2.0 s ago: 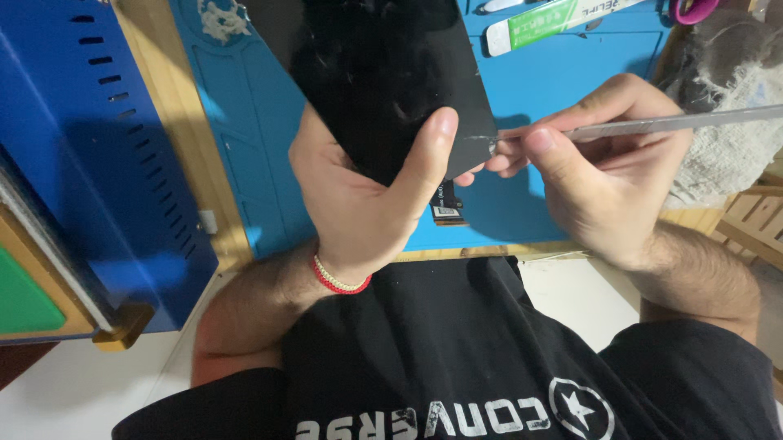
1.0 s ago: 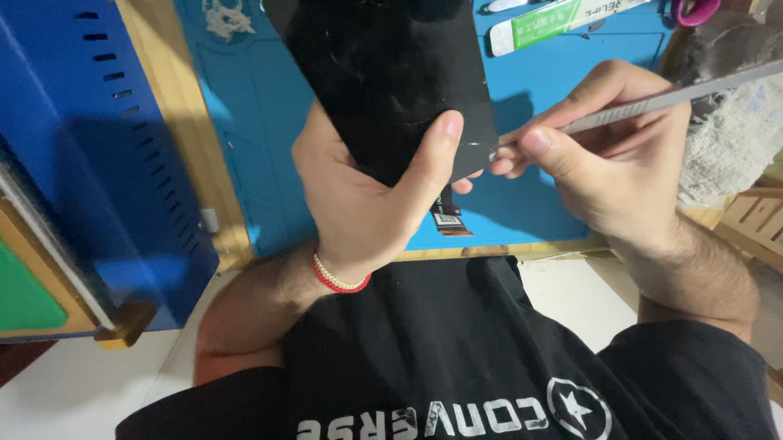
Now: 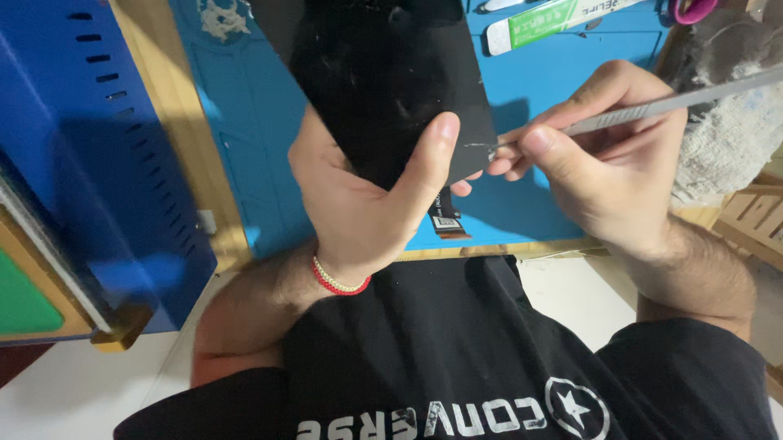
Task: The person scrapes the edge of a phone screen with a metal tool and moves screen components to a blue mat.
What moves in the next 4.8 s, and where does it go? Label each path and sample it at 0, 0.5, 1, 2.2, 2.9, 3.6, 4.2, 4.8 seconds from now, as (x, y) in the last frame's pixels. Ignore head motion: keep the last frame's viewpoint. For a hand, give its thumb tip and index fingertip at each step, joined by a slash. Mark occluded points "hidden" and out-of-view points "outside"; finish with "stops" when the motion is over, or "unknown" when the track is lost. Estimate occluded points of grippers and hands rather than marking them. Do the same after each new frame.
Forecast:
black phone screen with flex cable: (384, 68) (405, 75) (403, 77) (424, 85) (408, 78) (422, 83) (393, 73) (396, 73)
metal scalpel: (636, 112) (646, 104) (640, 122) (635, 103) (624, 96) (638, 109) (644, 131) (640, 138)
left hand: (451, 120)/(412, 97) (465, 132)/(433, 100) (463, 135)/(425, 104) (463, 139)/(426, 125) (460, 129)/(430, 116) (465, 139)/(440, 121) (451, 124)/(418, 105) (448, 111)/(421, 107)
right hand: (528, 133)/(554, 135) (536, 154)/(559, 142) (526, 169)/(545, 154) (534, 175)/(556, 155) (530, 153)/(546, 143) (529, 174)/(552, 157) (531, 155)/(554, 150) (528, 151)/(550, 142)

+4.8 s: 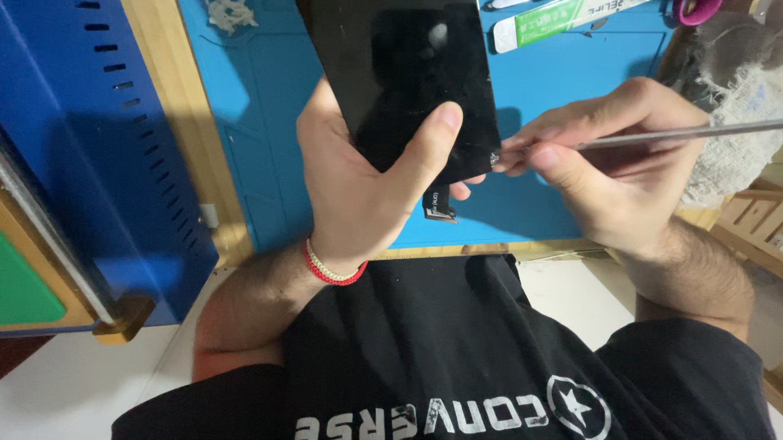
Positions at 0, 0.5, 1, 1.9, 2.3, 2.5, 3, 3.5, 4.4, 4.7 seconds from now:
black phone screen with flex cable: (406, 68) (420, 74) (419, 74) (419, 75) (424, 75) (419, 75) (416, 75) (420, 76) (411, 72) (407, 72)
left hand: (457, 106)/(430, 102) (461, 115)/(434, 93) (464, 114)/(436, 108) (459, 116)/(431, 105) (468, 118)/(438, 105) (469, 115)/(443, 115) (466, 113)/(437, 106) (467, 118)/(437, 112) (462, 113)/(432, 106) (459, 111)/(425, 93)
right hand: (533, 149)/(556, 140) (556, 176)/(566, 157) (532, 159)/(553, 155) (535, 164)/(559, 155) (535, 159)/(556, 155) (533, 149)/(549, 153) (539, 160)/(564, 152) (531, 166)/(556, 155) (539, 147)/(561, 145) (527, 149)/(551, 142)

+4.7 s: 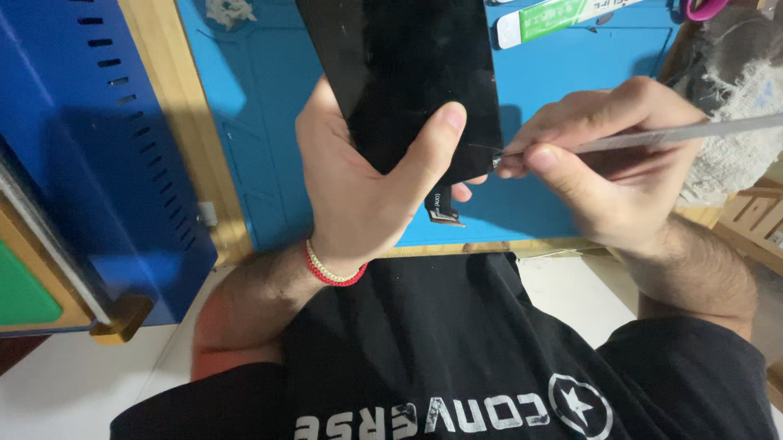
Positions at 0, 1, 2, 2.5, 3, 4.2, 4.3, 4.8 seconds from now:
black phone screen with flex cable: (409, 70) (432, 77) (406, 69) (407, 68) (412, 68) (515, 63) (496, 67) (436, 57)
metal scalpel: (642, 138) (650, 123) (661, 52) (696, 47) (710, 42) (701, 82) (695, 83) (744, 71)
left hand: (462, 110)/(427, 91) (472, 122)/(439, 124) (459, 115)/(421, 84) (459, 114)/(424, 92) (468, 122)/(431, 94) (518, 156)/(514, 146) (518, 156)/(500, 141) (500, 134)/(472, 80)
right hand: (530, 148)/(554, 141) (539, 184)/(565, 163) (547, 39)/(566, 42) (580, 52)/(600, 50) (611, 62)/(636, 46) (561, 118)/(592, 110) (556, 122)/(594, 114) (591, 115)/(617, 102)

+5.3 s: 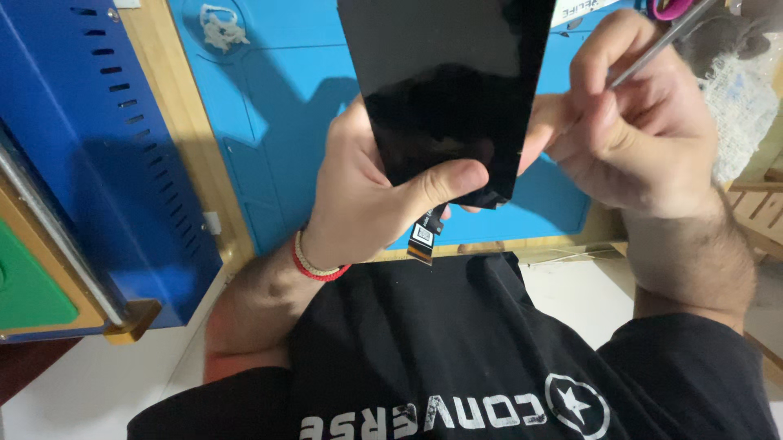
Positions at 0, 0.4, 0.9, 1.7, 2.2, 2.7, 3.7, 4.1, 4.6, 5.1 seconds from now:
black phone screen with flex cable: (447, 79) (443, 76) (432, 73) (416, 69) (437, 84) (473, 91) (474, 82) (447, 115) (444, 124) (440, 125)
metal scalpel: (648, 51) (628, 50) (639, 38) (633, 36) (600, 81) (609, 90) (613, 90) (577, 131) (570, 147) (577, 141)
left hand: (481, 169)/(455, 131) (474, 159)/(433, 110) (470, 148)/(431, 100) (448, 114)/(421, 64) (432, 119)/(439, 84) (408, 131)/(488, 95) (412, 169)/(434, 159) (379, 145)/(382, 150) (378, 136)/(362, 160) (394, 121)/(367, 148)
right hand: (599, 107)/(594, 103) (600, 94)/(589, 91) (602, 83)/(592, 79) (608, 60)/(603, 65) (554, 138)/(540, 135) (540, 136)/(541, 143) (524, 162)/(531, 155) (496, 212)/(500, 201) (492, 228)/(499, 218) (494, 229)/(497, 215)

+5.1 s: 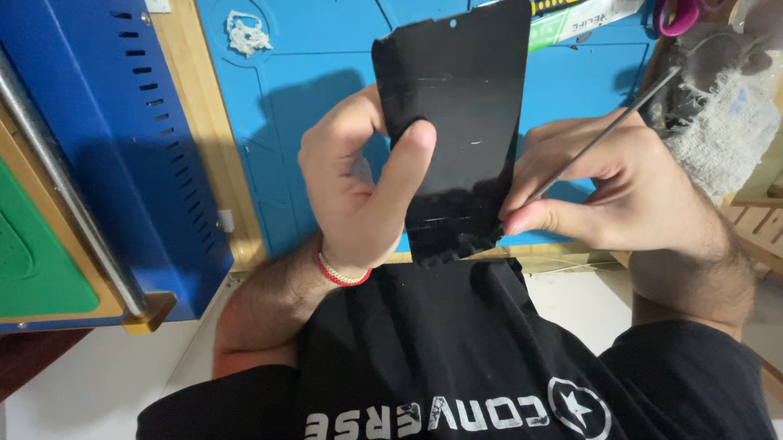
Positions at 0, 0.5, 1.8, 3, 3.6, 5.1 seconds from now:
black phone screen with flex cable: (455, 132) (458, 123) (456, 182) (453, 190) (460, 263) (460, 251)
metal scalpel: (585, 150) (598, 136) (579, 138) (657, 75) (665, 95) (570, 144)
left hand: (414, 128)/(386, 153) (410, 101)/(394, 139) (480, 141)/(443, 166) (478, 147)/(478, 152) (514, 223)/(449, 222) (509, 218)/(450, 225)
right hand: (504, 232)/(507, 219) (523, 216)/(525, 213) (512, 216)/(510, 211) (600, 109)/(575, 136) (592, 115)/(544, 122) (492, 191)/(499, 179)

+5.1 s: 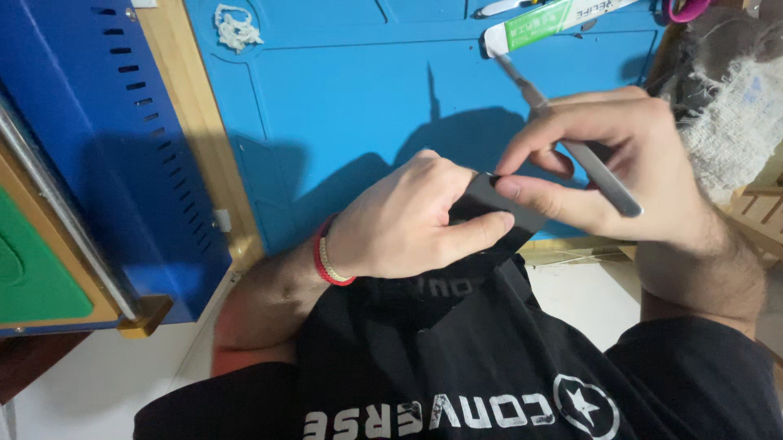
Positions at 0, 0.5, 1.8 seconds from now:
black phone screen with flex cable: (459, 251) (462, 242) (366, 169)
metal scalpel: (573, 141) (552, 147) (648, 70)
left hand: (509, 217)/(448, 224) (514, 214)/(432, 224) (377, 54)/(419, 125)
right hand: (491, 189)/(499, 178) (486, 174)/(515, 189) (699, 80)/(606, 1)

